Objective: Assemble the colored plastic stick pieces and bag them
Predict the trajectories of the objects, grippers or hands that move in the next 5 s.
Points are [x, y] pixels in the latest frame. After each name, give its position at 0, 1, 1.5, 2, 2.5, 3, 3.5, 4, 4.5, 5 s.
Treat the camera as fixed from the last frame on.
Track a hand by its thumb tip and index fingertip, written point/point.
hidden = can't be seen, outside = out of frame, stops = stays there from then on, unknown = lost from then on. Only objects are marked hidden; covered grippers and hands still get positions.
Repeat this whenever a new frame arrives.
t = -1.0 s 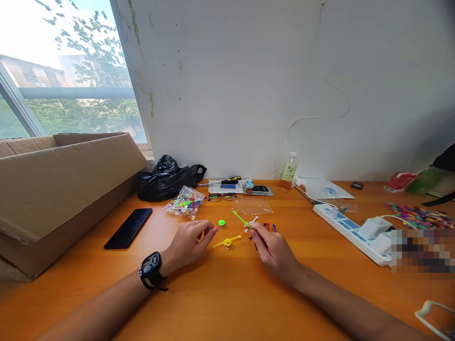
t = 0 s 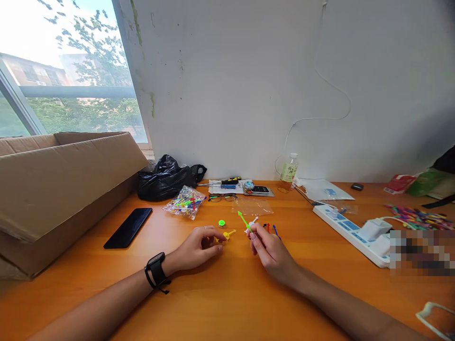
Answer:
green plastic arrow stick: [247, 225] [241, 236] [240, 237] [239, 238] [239, 239] [239, 239] [239, 239] [238, 240] [237, 241] [236, 246]
green round plastic base: [222, 224] [222, 224] [222, 224] [222, 224] [222, 224] [222, 224] [222, 224] [222, 224] [223, 224] [221, 235]
yellow plastic arrow spinner: [226, 235] [231, 233] [231, 233] [232, 230] [233, 230] [233, 230] [233, 229] [238, 224] stops
left hand: [223, 249]/[225, 247] [221, 257]/[214, 262] [226, 259]/[222, 253] [221, 250]/[221, 250] [220, 251]/[216, 253] [221, 253]/[216, 253] [222, 254]/[218, 252] [227, 262]/[229, 252] [219, 241]/[226, 224] [219, 241]/[219, 242]
right hand: [251, 235]/[250, 242] [248, 244]/[245, 249] [247, 244]/[244, 250] [247, 245]/[244, 250] [247, 246]/[243, 251] [247, 246]/[243, 252] [246, 246]/[242, 252] [246, 247]/[242, 252] [246, 248]/[241, 252] [248, 249]/[244, 255]

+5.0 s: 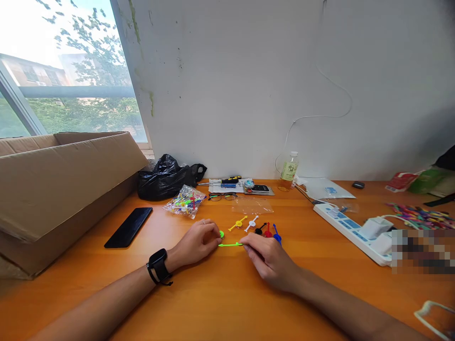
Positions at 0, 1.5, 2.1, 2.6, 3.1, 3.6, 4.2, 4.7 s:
green plastic arrow stick: [236, 244] [231, 260] [230, 256] [234, 252] [232, 253] [231, 250] stops
green round plastic base: [221, 234] [231, 254] [231, 252] [231, 249] [230, 246] stops
left hand: [219, 240]/[219, 241] [234, 270]/[236, 255] [231, 259]/[235, 247] [228, 253]/[240, 243] [230, 254]/[230, 245] [235, 253]/[229, 251] [235, 253]/[225, 252] [232, 251]/[224, 253]
right hand: [248, 248]/[244, 254] [243, 262]/[239, 268] [239, 260]/[236, 250] [242, 262]/[231, 243] [239, 265]/[230, 245] [235, 263]/[231, 245] [235, 262]/[229, 244] [235, 262]/[228, 243]

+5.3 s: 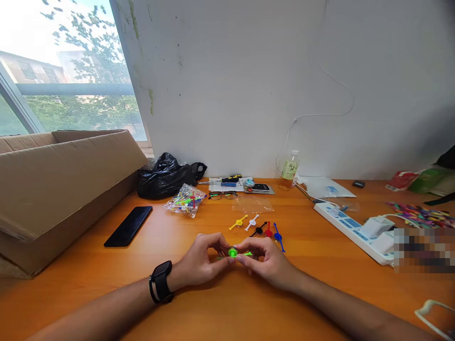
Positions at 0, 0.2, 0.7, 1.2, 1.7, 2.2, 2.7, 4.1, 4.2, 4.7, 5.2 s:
green plastic arrow stick: [233, 255] [234, 257] [232, 251] [230, 250] [229, 250] stops
green round plastic base: [232, 251] [233, 253] [231, 245] [230, 244] [229, 244] [226, 246] [224, 245] [227, 254] stops
left hand: [236, 259]/[227, 260] [236, 262]/[229, 260] [230, 253]/[234, 242] [229, 252]/[235, 242] [229, 252]/[232, 244] [235, 255]/[231, 245] [231, 252]/[228, 247] [230, 257]/[229, 254] [227, 257]/[228, 252] stops
right hand: [235, 259]/[232, 257] [234, 262]/[234, 257] [237, 262]/[232, 245] [237, 265]/[232, 246] [237, 269]/[230, 245] [236, 275]/[229, 249] [238, 262]/[234, 244] [240, 253]/[238, 244] [236, 253]/[244, 258] [235, 252]/[242, 261] [239, 250]/[236, 238]

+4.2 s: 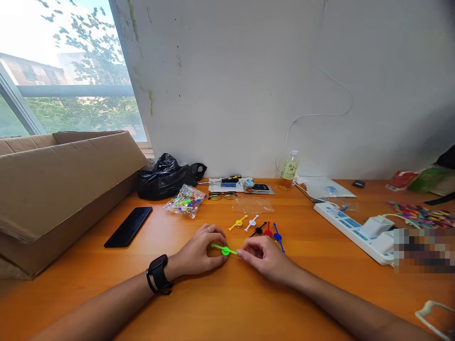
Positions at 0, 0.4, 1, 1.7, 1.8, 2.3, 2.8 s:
right hand: [236, 253]/[243, 258] [235, 252]/[242, 261] [238, 250]/[236, 238] [237, 250]/[235, 245] [239, 244]/[238, 247] [243, 234]/[239, 245] [243, 240]/[257, 273]

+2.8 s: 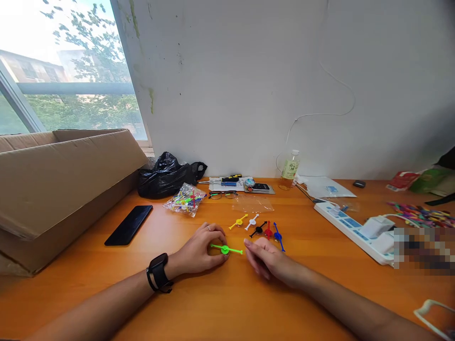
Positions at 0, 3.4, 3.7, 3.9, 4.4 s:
empty clear plastic bag: [253, 204] [257, 204] [262, 202] [265, 194] [250, 181]
right hand: [243, 239]/[257, 272] [270, 203]/[271, 197] [275, 197]/[277, 196] [278, 191]/[282, 193] [268, 191]/[271, 189]

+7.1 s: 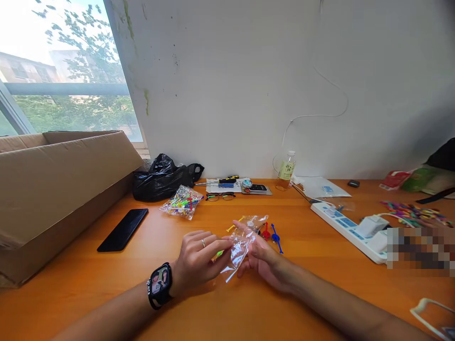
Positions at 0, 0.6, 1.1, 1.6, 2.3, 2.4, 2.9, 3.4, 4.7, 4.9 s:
empty clear plastic bag: [242, 245] [221, 223] [223, 230] [223, 224] [234, 229] [235, 228] [233, 229] [240, 235] [230, 235] [235, 239]
left hand: [228, 251]/[234, 250] [212, 235]/[224, 234] [216, 235]/[222, 232] [216, 236]/[218, 238] [233, 259]/[218, 207] [232, 258]/[221, 206] [221, 240]/[222, 203] [224, 242]/[231, 213] [230, 247]/[225, 213] [228, 248]/[234, 214]
right hand: [248, 248]/[234, 221] [239, 267]/[242, 220] [237, 261]/[228, 261] [246, 246]/[234, 242] [252, 241]/[246, 244] [252, 237]/[246, 242] [253, 227]/[244, 223] [257, 223]/[236, 228] [259, 227]/[234, 229] [250, 250]/[228, 225]

